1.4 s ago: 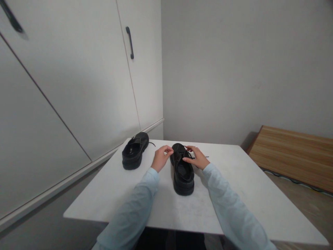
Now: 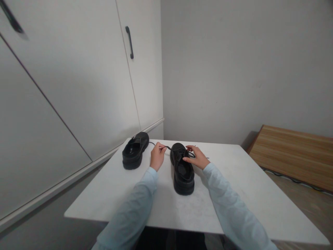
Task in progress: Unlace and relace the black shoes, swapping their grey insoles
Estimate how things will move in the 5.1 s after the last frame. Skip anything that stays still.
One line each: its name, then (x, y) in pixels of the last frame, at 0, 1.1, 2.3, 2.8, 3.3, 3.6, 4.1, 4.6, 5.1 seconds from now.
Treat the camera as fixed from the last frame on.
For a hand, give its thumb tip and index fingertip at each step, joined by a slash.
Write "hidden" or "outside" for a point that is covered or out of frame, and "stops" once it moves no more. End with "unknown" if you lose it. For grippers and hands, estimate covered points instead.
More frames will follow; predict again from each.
black shoelace: (169, 148) (166, 148) (171, 152) (168, 152) (167, 148) (164, 145) (160, 145) (158, 143) (153, 143)
left hand: (166, 148)/(164, 149) (162, 142)/(161, 145) (171, 153)/(172, 153) (168, 154)/(170, 149) (166, 149)/(167, 149) (161, 147)/(162, 146) (158, 141)/(158, 142) (158, 141)/(157, 142) (150, 140)/(148, 141)

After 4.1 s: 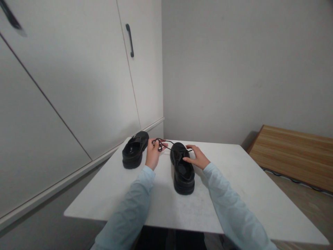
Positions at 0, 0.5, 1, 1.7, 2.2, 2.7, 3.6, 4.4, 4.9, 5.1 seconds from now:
black shoelace: (160, 144) (158, 142) (153, 142) (171, 153) (176, 157) (168, 145) (166, 142) (161, 143) (155, 147) (156, 148)
left hand: (158, 140)/(158, 141) (158, 140)/(157, 142) (150, 139)/(148, 140) (173, 153)/(173, 151) (180, 157)/(180, 154) (172, 145)/(174, 142) (168, 144)/(170, 144) (162, 145)/(160, 146) (154, 149)/(154, 147) (154, 150)/(157, 146)
right hand: (184, 159)/(185, 147) (184, 159)/(185, 147) (183, 159)/(185, 147) (176, 160)/(173, 150) (177, 165)/(172, 161) (182, 151)/(180, 152) (180, 159)/(179, 147) (183, 159)/(179, 149) stops

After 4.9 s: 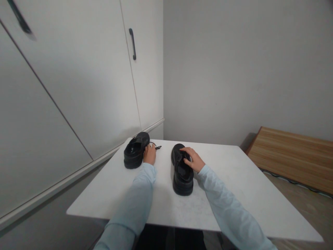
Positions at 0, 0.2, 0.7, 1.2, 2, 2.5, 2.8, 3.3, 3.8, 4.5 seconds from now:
black shoelace: (156, 148) (156, 148) (150, 152) stops
left hand: (155, 150)/(155, 148) (155, 150)/(157, 146) (174, 149)/(175, 149) (186, 168)/(188, 172) (187, 166)/(186, 165) (187, 166)/(185, 166) (187, 164)/(185, 165) (185, 160)/(184, 161) (183, 162)/(187, 163) (183, 159)/(185, 157)
right hand: (184, 160)/(179, 151) (184, 160)/(179, 151) (184, 157)/(179, 151) (186, 155)/(181, 149) (189, 155)/(182, 149) (189, 155)/(182, 149) (188, 155)/(182, 149) (186, 153)/(181, 150) stops

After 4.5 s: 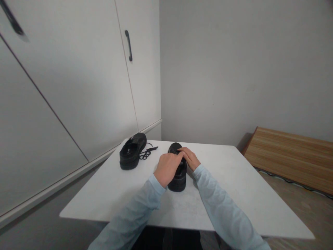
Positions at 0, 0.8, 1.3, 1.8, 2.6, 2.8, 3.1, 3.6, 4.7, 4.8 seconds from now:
grey insole: (177, 165) (174, 170) (169, 169) (169, 171) (158, 177) (157, 177) (165, 160) (171, 158) (149, 157) (150, 157)
left hand: (179, 160)/(180, 158) (173, 175)/(174, 177) (170, 180)/(166, 175) (169, 164)/(165, 162) (156, 165)/(156, 165) (152, 167)/(154, 164) (156, 156)/(157, 154) (166, 160)/(164, 160) (146, 159)/(143, 156) (146, 160)/(143, 156)
right hand: (183, 152)/(177, 152) (180, 153)/(176, 151) (180, 152)/(177, 150) (179, 153)/(176, 151) (179, 152)/(176, 151) (181, 151)/(176, 151) (189, 147)/(179, 150) (181, 151)/(177, 151) (179, 156)/(176, 153) (179, 156)/(176, 153)

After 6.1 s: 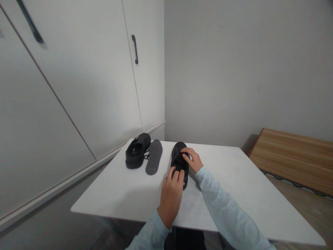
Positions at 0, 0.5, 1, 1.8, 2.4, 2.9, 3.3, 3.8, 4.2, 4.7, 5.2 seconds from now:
black leather shoe: (179, 165) (179, 164) (170, 158) (155, 153) (155, 153) (154, 152) (154, 152) (154, 152) (155, 151) (155, 152) (174, 147)
left hand: (179, 181)/(184, 171) (181, 183)/(185, 175) (170, 171)/(173, 164) (155, 164)/(158, 157) (155, 163)/(155, 156) (174, 158)/(172, 153) (185, 165)/(187, 159) (175, 157)/(177, 155) (161, 158)/(158, 152) (160, 156)/(161, 153) (178, 159)/(179, 154)
right hand: (183, 155)/(180, 153) (189, 150)/(185, 150) (185, 152)/(185, 155) (184, 155)/(184, 157) (182, 157)/(184, 159) (183, 157)/(182, 158) (185, 160)/(184, 160) (185, 159)/(183, 159) (186, 158)/(184, 157) (186, 159)/(184, 160) (189, 149)/(193, 139)

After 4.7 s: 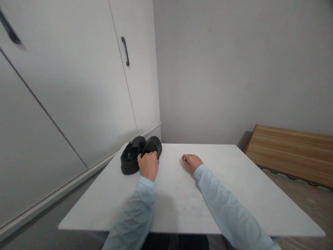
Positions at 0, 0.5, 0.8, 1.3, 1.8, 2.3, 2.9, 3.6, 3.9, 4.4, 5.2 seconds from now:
black leather shoe: (151, 155) (170, 149) (178, 158) (181, 165) (185, 166) (186, 165) stops
grey insole: (150, 159) (150, 159) (150, 159) (150, 159) (150, 159) (152, 156) (155, 153) (176, 153) (183, 160) (182, 172) (183, 182)
left hand: (156, 159)/(157, 156) (175, 160)/(176, 155) (184, 167)/(185, 164) (184, 164)/(186, 161) (158, 156)/(155, 151) (152, 163)/(151, 156) (150, 158)/(154, 149) (173, 155)/(169, 145) (181, 164)/(175, 147) (170, 151)/(167, 144) (172, 154)/(171, 149)
right hand: (184, 160)/(182, 161) (186, 149)/(189, 139) (182, 156)/(183, 145) (186, 158)/(182, 149) (191, 153)/(186, 148) (192, 153)/(187, 149) (192, 153)/(187, 148) (188, 147)/(187, 147) (190, 146)/(192, 151) (184, 153)/(188, 157) (184, 153)/(181, 154)

